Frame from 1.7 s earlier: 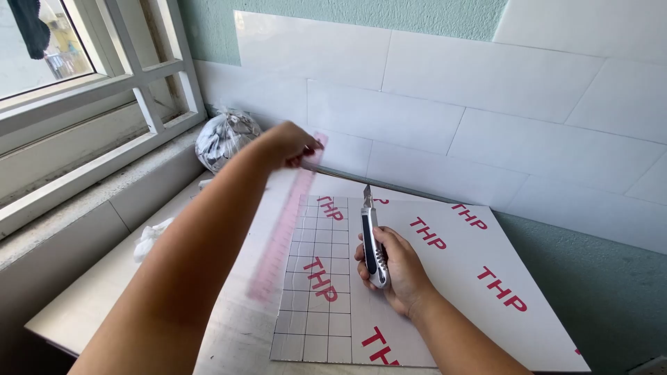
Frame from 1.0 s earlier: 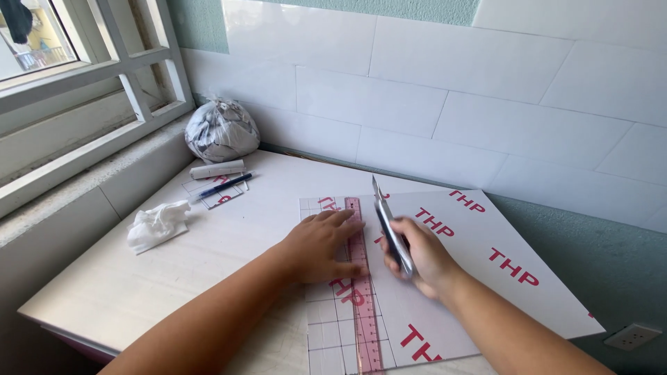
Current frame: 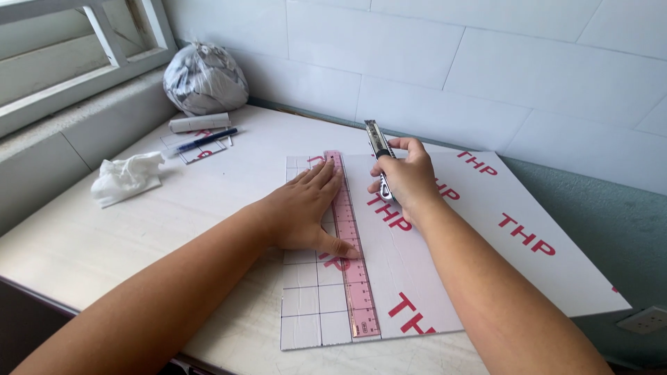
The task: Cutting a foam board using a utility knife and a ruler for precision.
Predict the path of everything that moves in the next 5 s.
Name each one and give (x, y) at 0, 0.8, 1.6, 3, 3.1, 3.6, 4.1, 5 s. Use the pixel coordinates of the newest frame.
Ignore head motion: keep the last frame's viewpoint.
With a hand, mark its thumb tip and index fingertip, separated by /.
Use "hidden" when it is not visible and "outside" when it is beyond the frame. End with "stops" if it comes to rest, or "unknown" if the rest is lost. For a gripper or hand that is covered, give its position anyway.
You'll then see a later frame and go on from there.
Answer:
silver and black utility knife: (380, 158) (377, 162) (376, 163) (365, 139) (359, 143) (359, 147) (382, 143) (391, 141)
left hand: (358, 256)/(342, 175) (358, 265)/(342, 178) stops
right hand: (377, 168)/(391, 144) (373, 166)/(385, 151) (371, 168)/(384, 152) (374, 173)/(353, 151) (367, 183)/(345, 157) (344, 193)/(346, 163) (389, 169)/(388, 117) (394, 162)/(385, 144)

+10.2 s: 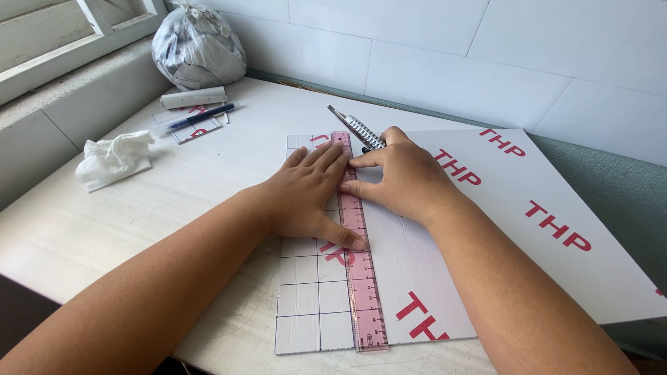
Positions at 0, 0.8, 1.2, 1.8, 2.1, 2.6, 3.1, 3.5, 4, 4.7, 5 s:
silver and black utility knife: (364, 133) (364, 133) (363, 134) (387, 118) (386, 140) (366, 146) (357, 144) (361, 151) (366, 165) (375, 220) (377, 254)
left hand: (365, 248)/(349, 157) (364, 248)/(350, 157) (362, 259)/(349, 159) (361, 263)/(349, 157) (360, 262)/(350, 156) (360, 260)/(350, 158) (360, 258)/(351, 157) (360, 259)/(351, 157) (361, 257)/(352, 157) (363, 254)/(351, 157) (364, 253)/(352, 158)
right hand: (345, 185)/(355, 166) (345, 185)/(355, 166) (345, 186)/(355, 166) (398, 152)/(372, 119) (392, 158)/(390, 128) (372, 162)/(376, 134) (358, 165)/(372, 138) (363, 173)/(376, 145) (369, 187)/(381, 153) (391, 236)/(381, 208) (386, 288)/(381, 250)

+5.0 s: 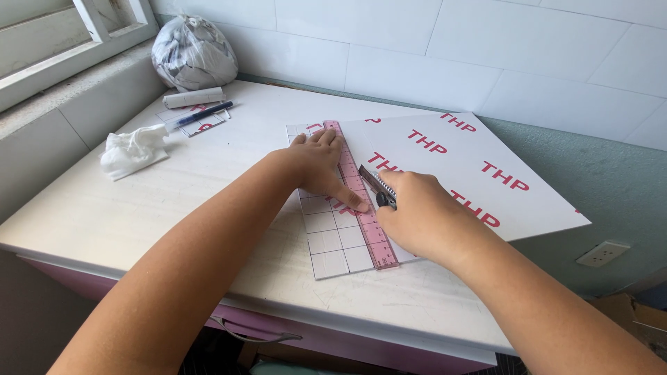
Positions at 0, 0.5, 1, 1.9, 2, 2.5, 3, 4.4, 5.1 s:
silver and black utility knife: (385, 193) (402, 226) (423, 272) (457, 308) (458, 306) (458, 300) (426, 183) (353, 128) (362, 147)
right hand: (395, 212)/(385, 194) (415, 253)/(402, 227) (444, 306)/(421, 236) (494, 340)/(444, 268) (493, 338)/(440, 266) (491, 329)/(442, 259) (446, 198)/(416, 174) (358, 146)/(361, 125) (373, 163)/(371, 139)

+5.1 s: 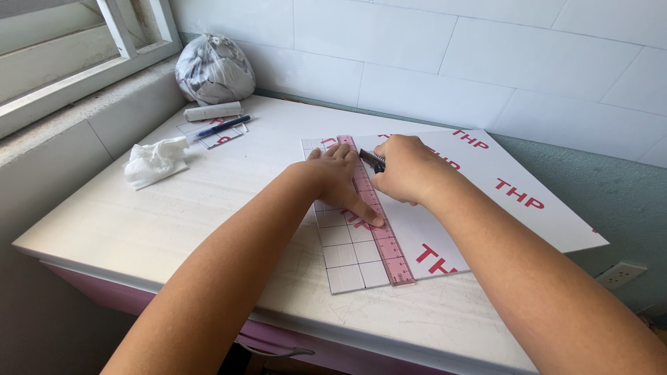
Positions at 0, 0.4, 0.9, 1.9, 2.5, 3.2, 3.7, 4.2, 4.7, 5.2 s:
silver and black utility knife: (378, 162) (391, 180) (405, 208) (444, 279) (461, 311) (477, 320) (417, 171) (370, 144) (365, 141) (364, 139)
right hand: (390, 179)/(387, 155) (404, 197)/(398, 168) (422, 221)/(408, 208) (468, 314)/(437, 258) (488, 351)/(446, 282) (503, 355)/(462, 311) (430, 190)/(419, 165) (378, 159)/(378, 139) (372, 155)/(374, 134) (369, 154)/(376, 137)

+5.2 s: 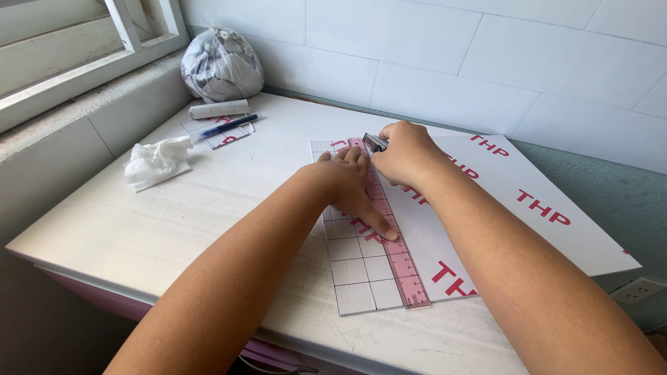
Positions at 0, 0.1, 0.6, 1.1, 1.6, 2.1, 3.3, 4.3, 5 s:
silver and black utility knife: (378, 144) (379, 145) (376, 144) (370, 148) (375, 153) (390, 172) (452, 275) (498, 352) (534, 335)
right hand: (383, 161)/(391, 142) (385, 161)/(392, 141) (386, 158)/(392, 145) (378, 165)/(380, 165) (381, 167)/(389, 154) (404, 189)/(404, 169) (479, 303)/(454, 270) outside/(476, 305) outside/(486, 307)

